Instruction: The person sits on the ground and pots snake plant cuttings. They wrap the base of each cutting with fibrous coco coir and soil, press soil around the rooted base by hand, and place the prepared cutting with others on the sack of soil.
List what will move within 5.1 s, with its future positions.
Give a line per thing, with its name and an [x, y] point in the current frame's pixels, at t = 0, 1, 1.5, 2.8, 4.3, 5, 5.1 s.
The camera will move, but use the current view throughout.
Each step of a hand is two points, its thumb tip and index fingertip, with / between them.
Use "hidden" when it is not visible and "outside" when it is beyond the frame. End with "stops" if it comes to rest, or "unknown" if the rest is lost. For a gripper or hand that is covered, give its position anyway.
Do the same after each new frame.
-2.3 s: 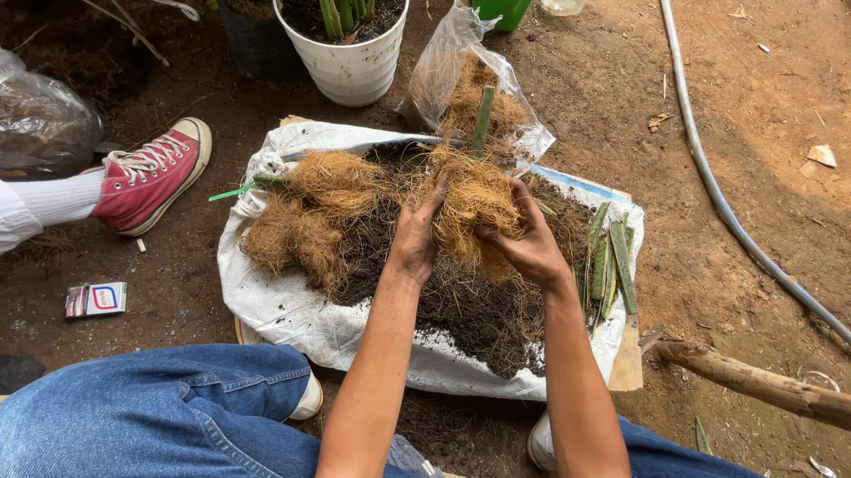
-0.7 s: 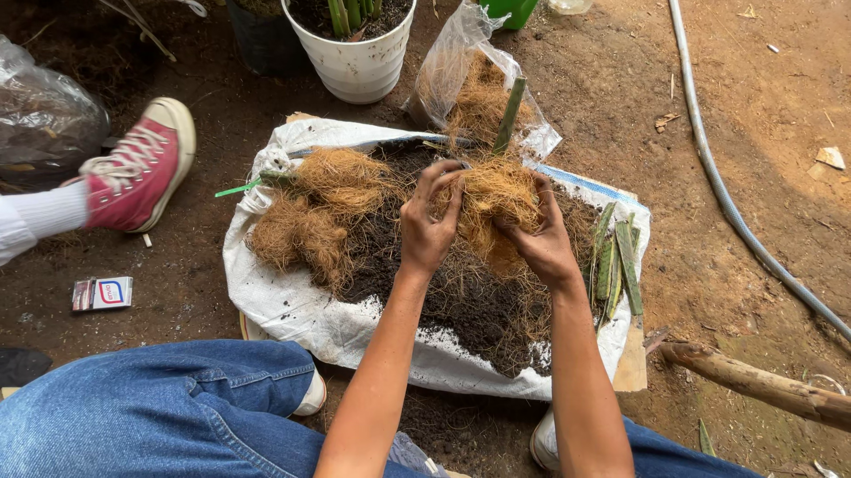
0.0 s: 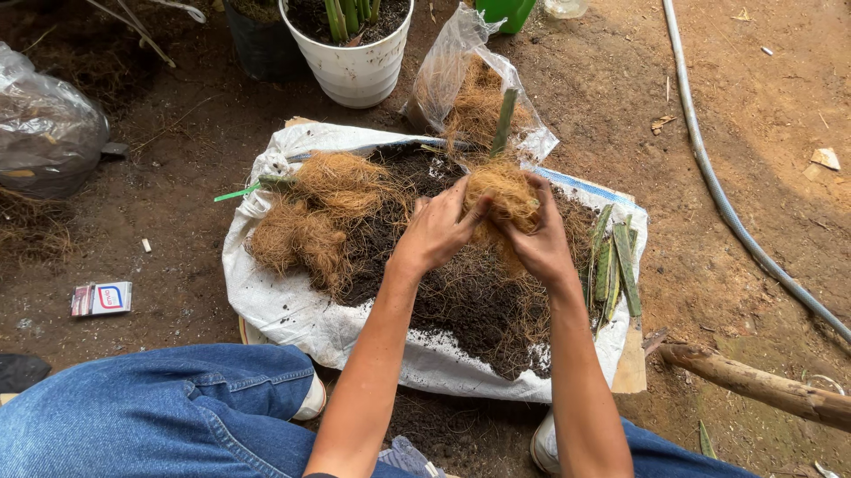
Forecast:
coir-wrapped snake plant cutting: [500, 190] [479, 211] [478, 214] [462, 192] [453, 178] [478, 197] [479, 194]
left hand: [492, 196]/[466, 169] [445, 198]/[470, 184] [448, 197]/[477, 175] [446, 200]/[432, 188] [467, 207]/[452, 165] [490, 243]/[463, 176] [493, 234]/[477, 178]
right hand: [495, 218]/[515, 181] [506, 226]/[502, 213] [501, 226]/[497, 183] [499, 241]/[494, 200] [489, 203]/[481, 206] [496, 201]/[501, 205] [503, 195]/[505, 201]

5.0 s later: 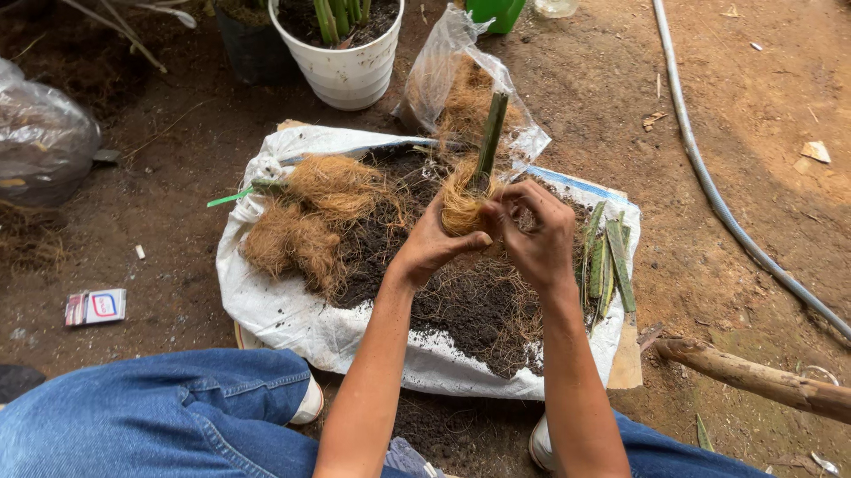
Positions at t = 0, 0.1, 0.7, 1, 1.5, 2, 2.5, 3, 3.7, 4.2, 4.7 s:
coir-wrapped snake plant cutting: [471, 197] [472, 194] [484, 200] [479, 202] [458, 180] [437, 164] [440, 168] [455, 175] [439, 177] [446, 187] [441, 192]
left hand: [483, 242]/[456, 176] [486, 233]/[470, 178] [491, 239]/[479, 190] [464, 203]/[468, 185] [448, 191]/[458, 176] [425, 176]/[417, 178] [445, 179]/[435, 165] [455, 193]/[448, 179] [461, 201]/[449, 173] [475, 220]/[464, 184] [459, 233]/[433, 178]
right hand: [489, 200]/[494, 204] [495, 194]/[497, 199] [510, 183]/[523, 187] [523, 182]/[505, 184] [457, 209]/[497, 177] [437, 249]/[459, 204] [468, 220]/[464, 209] [474, 214]/[480, 208] [486, 202]/[510, 166] [496, 188]/[455, 195] [475, 198]/[451, 224]

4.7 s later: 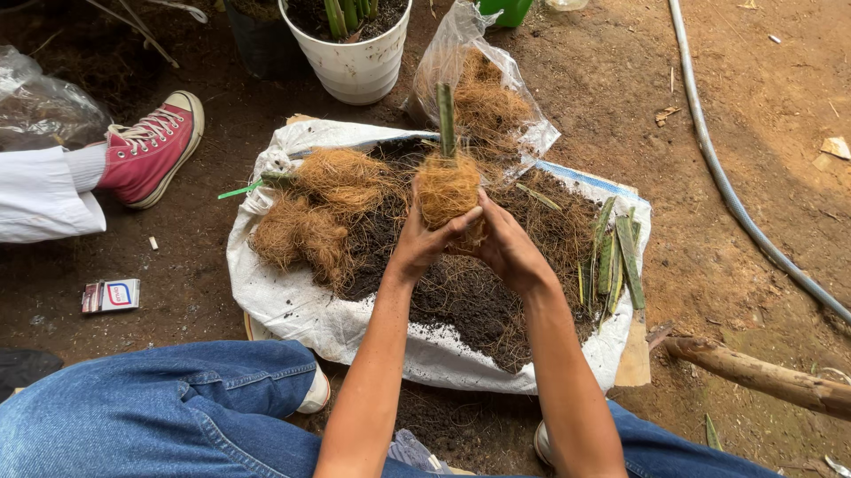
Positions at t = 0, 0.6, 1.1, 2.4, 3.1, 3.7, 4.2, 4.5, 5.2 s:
coir-wrapped snake plant cutting: [448, 186] [443, 190] [433, 182] [316, 183] [316, 185] [311, 191] [313, 199] stops
left hand: [466, 227]/[441, 171] [475, 227]/[439, 189] [448, 209]/[426, 171] [304, 213]/[274, 200] [268, 214]/[264, 210] [302, 205]/[298, 190] [283, 184]/[302, 194] [385, 181]/[377, 186] [475, 216]/[470, 218]
right hand: [482, 192]/[459, 218] [480, 208]/[464, 193] [462, 193]/[449, 183] [343, 223]/[322, 188] [342, 211]/[340, 180] [350, 206]/[348, 177] [390, 183]/[387, 164] [404, 200]/[399, 191] [613, 249]/[617, 254]

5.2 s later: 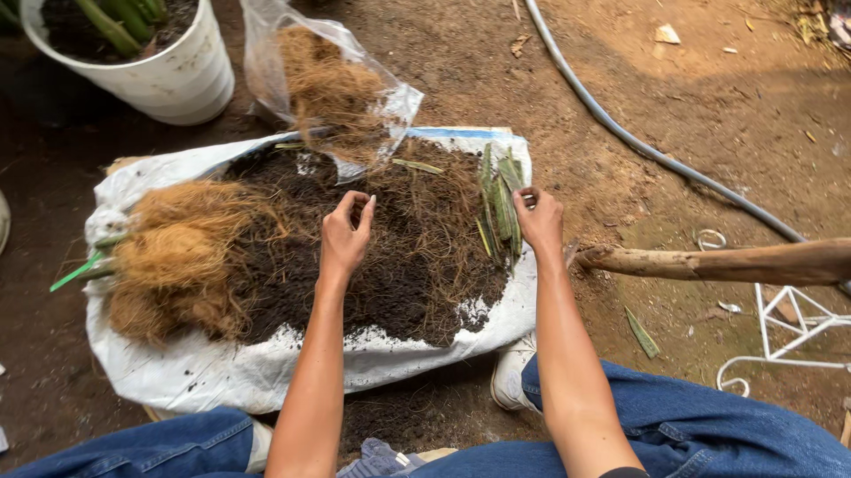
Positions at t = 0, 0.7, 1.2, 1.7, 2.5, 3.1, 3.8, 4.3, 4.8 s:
bare snake plant leaf cutting: [515, 179] [515, 179] [518, 191] [516, 190] [467, 173] [394, 183] [339, 189] [318, 197] [265, 206]
left hand: [372, 204]/[370, 207] [389, 209]/[388, 216] [387, 210]/[386, 217] [384, 209]/[384, 215] [395, 202]/[379, 182] [387, 216]/[394, 198] [365, 227]/[368, 212] [319, 200]/[319, 199] [292, 198]/[296, 192]
right hand: [513, 189]/[518, 192] [500, 220]/[514, 216] [485, 211]/[497, 211] [516, 215]/[527, 209] [491, 181]/[495, 176] [438, 138]/[430, 156] [373, 137]/[377, 142] [378, 195]/[386, 197] [364, 208]/[366, 204]

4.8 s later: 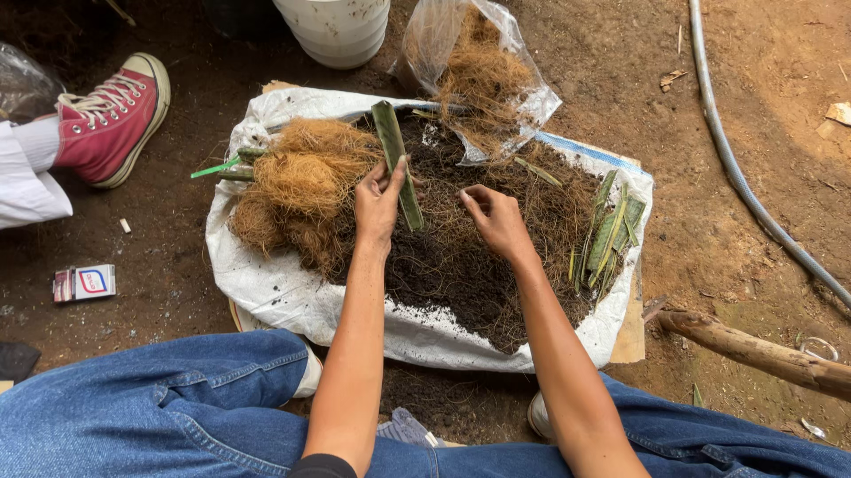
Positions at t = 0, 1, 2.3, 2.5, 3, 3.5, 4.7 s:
bare snake plant leaf cutting: [398, 166] [390, 175] [448, 165] [462, 157] [439, 163] [427, 185] [440, 172]
left hand: [405, 165]/[407, 159] [396, 170]/[400, 166] [449, 182]/[451, 177] [422, 181]/[448, 169] [428, 182]/[456, 177] [392, 179]/[431, 186] [428, 189]/[430, 224]
right hand: [461, 195]/[462, 192] [429, 243]/[416, 216] [454, 187]/[440, 221] [457, 178]/[447, 211] [435, 182]/[447, 168] [440, 189]/[445, 179] [436, 184]/[441, 181]

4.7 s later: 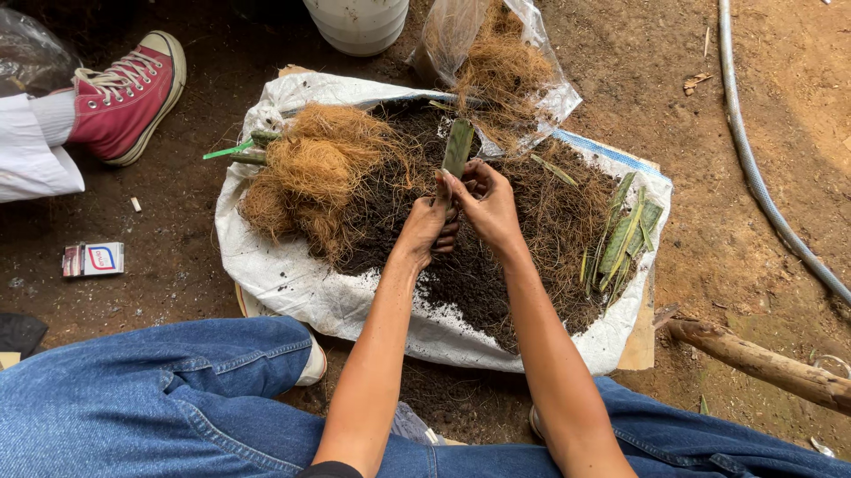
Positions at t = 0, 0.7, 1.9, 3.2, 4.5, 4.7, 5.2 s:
bare snake plant leaf cutting: [453, 166] [393, 178] [403, 179] [396, 171] [505, 166] [512, 162] [433, 153]
left hand: [441, 183]/[440, 219] [400, 179]/[413, 207] [400, 175]/[419, 203] [413, 177]/[430, 179] [442, 184]/[417, 157] [454, 181]/[449, 168] [447, 175]/[468, 191]
right hand: [449, 178]/[453, 176] [403, 244]/[443, 199] [461, 190]/[472, 170] [428, 220]/[416, 188] [478, 170]/[469, 200] [483, 165]/[479, 199] [457, 179]/[455, 167]

